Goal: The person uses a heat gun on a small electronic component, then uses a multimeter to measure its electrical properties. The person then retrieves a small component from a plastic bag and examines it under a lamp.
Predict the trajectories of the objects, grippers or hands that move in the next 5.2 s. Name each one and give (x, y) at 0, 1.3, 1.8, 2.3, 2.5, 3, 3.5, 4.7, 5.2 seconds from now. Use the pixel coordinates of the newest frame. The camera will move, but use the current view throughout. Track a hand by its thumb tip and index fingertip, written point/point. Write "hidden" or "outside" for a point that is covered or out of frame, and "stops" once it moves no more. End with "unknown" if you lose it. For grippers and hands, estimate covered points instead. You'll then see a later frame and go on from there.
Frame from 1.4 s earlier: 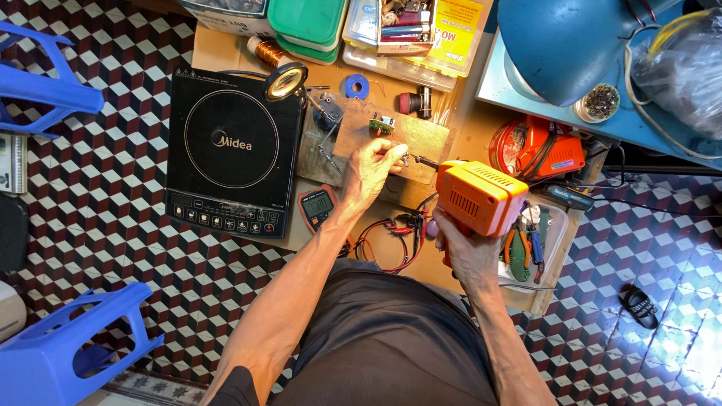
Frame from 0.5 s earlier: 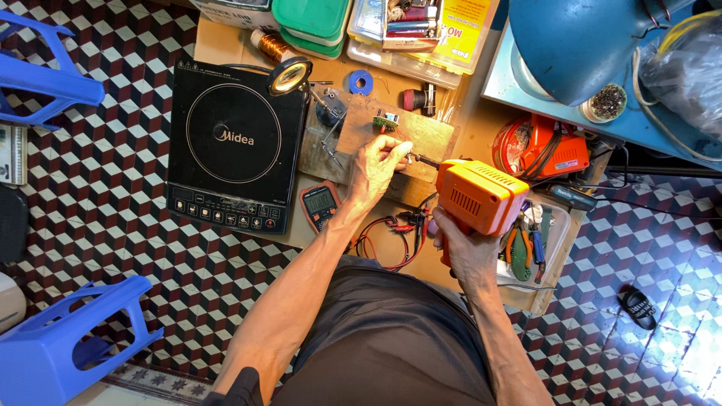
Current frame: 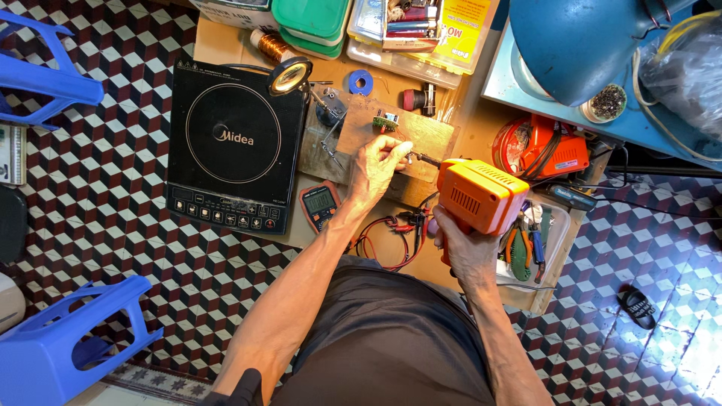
orange soldering gun: (477, 202) (477, 201) (478, 202) (477, 201) (477, 201) (478, 200) (479, 202) (487, 207) (589, 296)
right hand: (436, 211)/(441, 206) (436, 211)/(441, 206) (436, 211)/(442, 205) (437, 210)/(443, 204) (436, 210)/(441, 204) (437, 209)/(442, 205) (436, 210)/(440, 205) (444, 219)/(452, 212) (551, 281)/(560, 276)

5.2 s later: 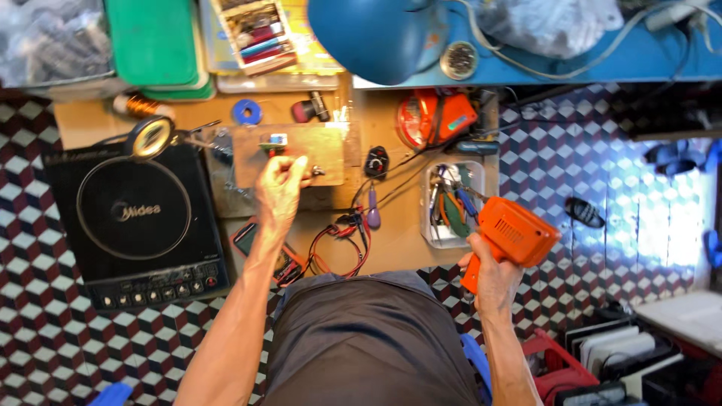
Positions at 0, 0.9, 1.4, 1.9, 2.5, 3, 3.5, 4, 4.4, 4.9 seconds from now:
orange soldering gun: (510, 237) (554, 116) (545, 93) (542, 96) (557, 167) (463, 200) (450, 207) stops
small metal electronic component: (317, 171) (317, 171) (317, 171) (317, 171) (317, 171) (317, 171) (317, 171) (317, 171) (331, 165) (340, 174)
left hand: (302, 159)/(302, 163) (309, 154)/(308, 159) (307, 155)/(307, 161) (308, 155)/(308, 161) (304, 159)/(303, 163) (302, 162)/(302, 165) (302, 174)/(303, 177) (290, 184)/(280, 180) (296, 186)/(254, 165) (328, 196)/(309, 169)
right hand: (474, 237)/(482, 228) (495, 122)/(498, 118) (490, 103)/(492, 103) (487, 106)/(489, 106) (526, 179)/(515, 181) (446, 209)/(437, 218) (470, 199)/(478, 192) (342, 190)/(347, 168) (321, 182)/(325, 159) (346, 174)/(337, 170)

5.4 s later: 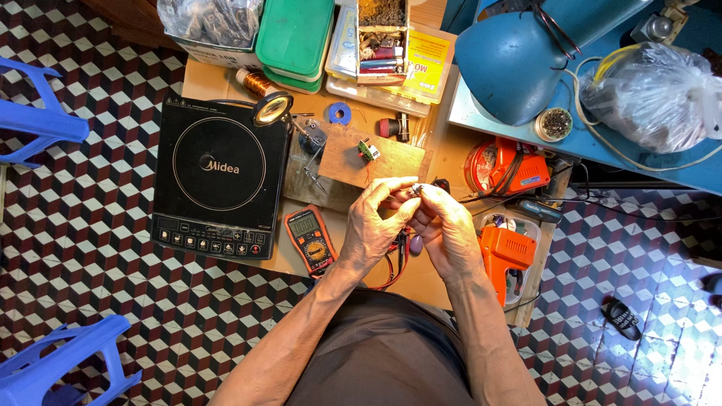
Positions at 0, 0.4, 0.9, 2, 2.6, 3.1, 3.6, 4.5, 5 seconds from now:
left hand: (418, 204)/(412, 180) (412, 201)/(411, 178) (410, 200)/(409, 182) (405, 191)/(412, 175) (412, 194)/(420, 177) stops
right hand: (431, 192)/(414, 186) (431, 190)/(419, 186) (425, 196)/(409, 193) (424, 200)/(418, 190) (430, 196)/(425, 187) (429, 196)/(425, 187) (432, 194)/(428, 185) (433, 193)/(426, 188) (433, 195)/(432, 183)

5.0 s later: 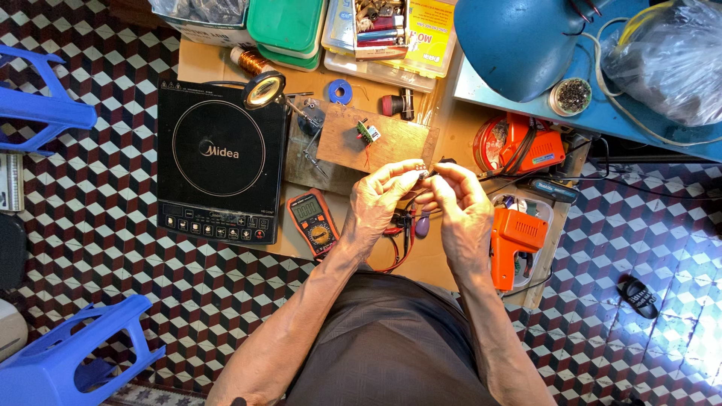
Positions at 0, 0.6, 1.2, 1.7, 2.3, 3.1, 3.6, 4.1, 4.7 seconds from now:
small metal electronic component: (424, 173) (415, 171) (401, 190) (360, 232) (301, 242) (333, 245) (261, 204) (204, 239) (177, 233)
orange digital multimeter: (314, 223) (314, 223) (314, 223) (314, 223) (314, 223) (314, 223) (314, 223) (316, 232) (291, 218)
left hand: (411, 177)/(419, 165) (408, 183)/(412, 168) (398, 203)/(396, 185) (350, 235)/(362, 223) (288, 251)/(304, 235) (323, 239)/(337, 232) (248, 209)/(259, 197) (193, 244)/(204, 230) (165, 238)/(176, 225)
right hand: (434, 180)/(433, 167) (418, 187)/(425, 176) (414, 199)/(408, 202) (361, 246)/(367, 237) (312, 255)/(313, 252) (327, 263)/(340, 244) (412, 260)/(422, 246) (310, 253)/(336, 220) (277, 244)/(302, 209)

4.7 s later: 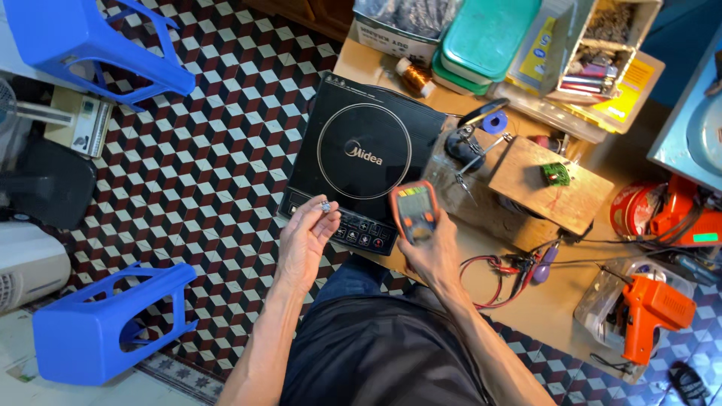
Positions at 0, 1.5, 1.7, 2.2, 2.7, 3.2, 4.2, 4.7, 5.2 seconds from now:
orange digital multimeter: (417, 218) (372, 166) (374, 164) (381, 167) (385, 164) (381, 165) (383, 161) stops
left hand: (316, 208)/(323, 198) (380, 176)/(372, 178) (380, 174)/(375, 182) (380, 203)/(364, 196) (401, 206)/(375, 184) (395, 210)/(374, 191) (391, 205)/(380, 195) stops
right hand: (403, 240)/(433, 212) (405, 216)/(407, 189) (404, 219)/(400, 197) (392, 183)/(398, 178) (392, 182)/(395, 174) (393, 182)/(387, 172) (393, 176)/(387, 167) stops

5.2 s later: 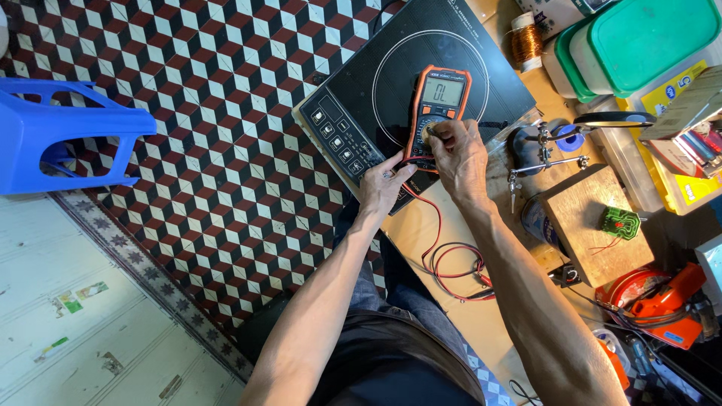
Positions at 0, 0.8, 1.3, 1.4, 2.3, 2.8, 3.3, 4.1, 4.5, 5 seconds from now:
orange digital multimeter: (437, 117) (440, 118) (438, 121) (441, 120) (424, 103) stops
red and black test leads with probes: (456, 266) (456, 266) (456, 266) (456, 266) (451, 252) (449, 249) (468, 308) outside outside (490, 402)
left hand: (413, 166)/(405, 149) (417, 170)/(405, 157) (418, 171)/(406, 160) (419, 166)/(406, 158) (408, 203)/(397, 204) (403, 246)/(411, 240) (457, 323)/(457, 309) (383, 230)/(381, 218) (456, 248)/(459, 232) (499, 292)/(505, 275)
right hand: (431, 137)/(439, 130) (436, 137)/(444, 137) (434, 135)/(445, 143) (435, 133)/(447, 139) (475, 274)/(462, 280) (451, 270)/(440, 277) (458, 273)/(453, 269) outside outside (541, 379)/(516, 345)

